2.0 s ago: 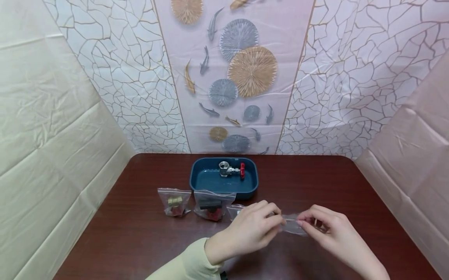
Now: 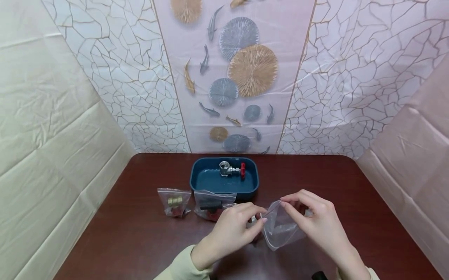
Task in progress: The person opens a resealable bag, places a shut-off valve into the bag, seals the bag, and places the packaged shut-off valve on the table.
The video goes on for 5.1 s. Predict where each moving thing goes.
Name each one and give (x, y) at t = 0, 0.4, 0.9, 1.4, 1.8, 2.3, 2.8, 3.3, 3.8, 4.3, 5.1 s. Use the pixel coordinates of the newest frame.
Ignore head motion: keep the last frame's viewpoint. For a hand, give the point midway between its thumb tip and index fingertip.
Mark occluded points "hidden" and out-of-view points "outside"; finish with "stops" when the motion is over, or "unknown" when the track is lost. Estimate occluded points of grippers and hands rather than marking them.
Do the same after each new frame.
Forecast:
clear resealable plastic bag: (283, 226) (280, 225) (279, 224) (278, 219) (280, 223) (280, 217) (272, 210) (264, 209) (264, 208) (267, 211) (270, 214)
steel shut-off valve with red handwheel: (232, 169) (232, 169) (232, 169) (232, 169) (232, 169) (232, 169) (232, 169) (228, 169) (228, 171) (230, 178) (233, 183)
left hand: (270, 215) (267, 210) (267, 212) (266, 210) (263, 210) (262, 211) (260, 209) (261, 210) (261, 210) (261, 211) (263, 214)
right hand: (285, 203) (283, 206) (282, 205) (284, 203) (285, 199) (260, 175) (238, 175) (231, 176) (231, 175) (235, 182) (236, 182)

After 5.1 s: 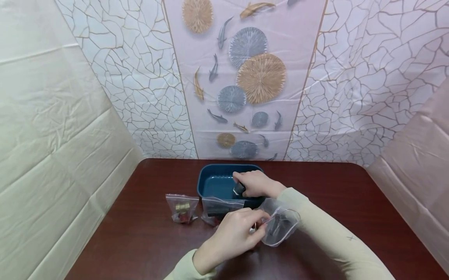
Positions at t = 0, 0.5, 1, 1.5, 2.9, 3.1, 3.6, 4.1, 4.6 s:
clear resealable plastic bag: (279, 222) (285, 228) (287, 229) (289, 232) (285, 232) (287, 230) (292, 238) (293, 247) (294, 241)
steel shut-off valve with red handwheel: (241, 189) (248, 187) (248, 188) (252, 182) (303, 248) (303, 242) (302, 248) (299, 253) (298, 255)
left hand: (271, 222) (273, 224) (274, 226) (276, 229) (280, 215) (282, 216) (288, 223) (293, 233) (291, 238)
right hand: (243, 188) (248, 184) (250, 189) (253, 181) (309, 241) (307, 238) (306, 243) (299, 248) (295, 254)

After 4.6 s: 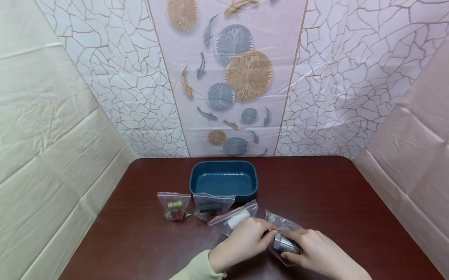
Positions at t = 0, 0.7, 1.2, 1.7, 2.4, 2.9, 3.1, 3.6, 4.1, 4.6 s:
clear resealable plastic bag: (283, 233) (276, 226) (277, 225) (278, 227) (278, 228) (278, 227) (279, 227) (279, 227) (280, 227) (284, 231)
steel shut-off valve with red handwheel: (285, 244) (284, 238) (282, 235) stops
right hand: (284, 244) (287, 237) (284, 235) (292, 232) (293, 228) (295, 232) (296, 232) (298, 236) (300, 233) (306, 230)

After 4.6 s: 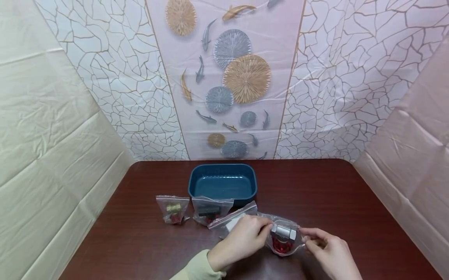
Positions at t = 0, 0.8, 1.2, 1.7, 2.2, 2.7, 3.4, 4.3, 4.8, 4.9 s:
clear resealable plastic bag: (283, 234) (291, 233) (291, 237) (282, 234) (273, 226) (273, 224) (274, 224) (288, 242) (283, 223) (284, 217)
steel shut-off valve with red handwheel: (283, 237) (284, 235) (287, 243) (281, 241) (278, 234) (276, 232) (277, 234) (288, 255) (282, 232) (280, 221)
left hand: (277, 225) (283, 214) (281, 213) (273, 214) (272, 216) (268, 212) (267, 207) (275, 215) (276, 201) (276, 202)
right hand: (304, 234) (319, 226) (325, 222) (316, 225) (299, 209) (274, 193) (280, 192) (307, 220) (310, 205) (312, 207)

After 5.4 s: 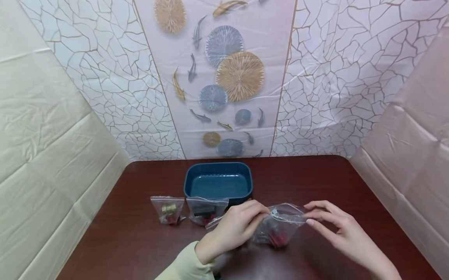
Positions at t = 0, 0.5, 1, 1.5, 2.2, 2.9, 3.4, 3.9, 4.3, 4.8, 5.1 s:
clear resealable plastic bag: (281, 225) (278, 228) (281, 240) (281, 241) (283, 240) (283, 242) (281, 226) (282, 232) (280, 230) (281, 225) (283, 228)
steel shut-off valve with red handwheel: (276, 229) (273, 234) (277, 247) (276, 248) (278, 246) (283, 249) (278, 231) (279, 239) (278, 237) (276, 225) (277, 227)
left hand: (273, 215) (270, 212) (269, 214) (267, 215) (268, 211) (271, 213) (268, 203) (266, 208) (266, 201) (268, 213) (270, 223)
right hand: (310, 222) (309, 217) (315, 221) (314, 221) (317, 217) (314, 224) (313, 213) (312, 218) (310, 212) (314, 227) (314, 241)

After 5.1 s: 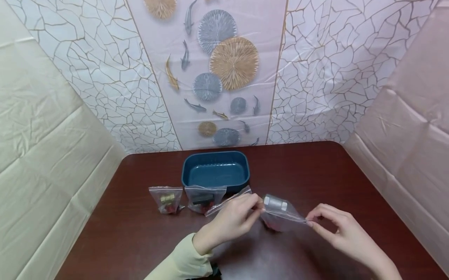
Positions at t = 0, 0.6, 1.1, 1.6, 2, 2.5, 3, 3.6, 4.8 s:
left hand: (267, 209) (267, 211) (264, 211) (269, 213) (274, 218) (272, 221) stops
right hand: (310, 224) (301, 228) (310, 229) (294, 224) (275, 223) (272, 222) (277, 224) (275, 226) (294, 230)

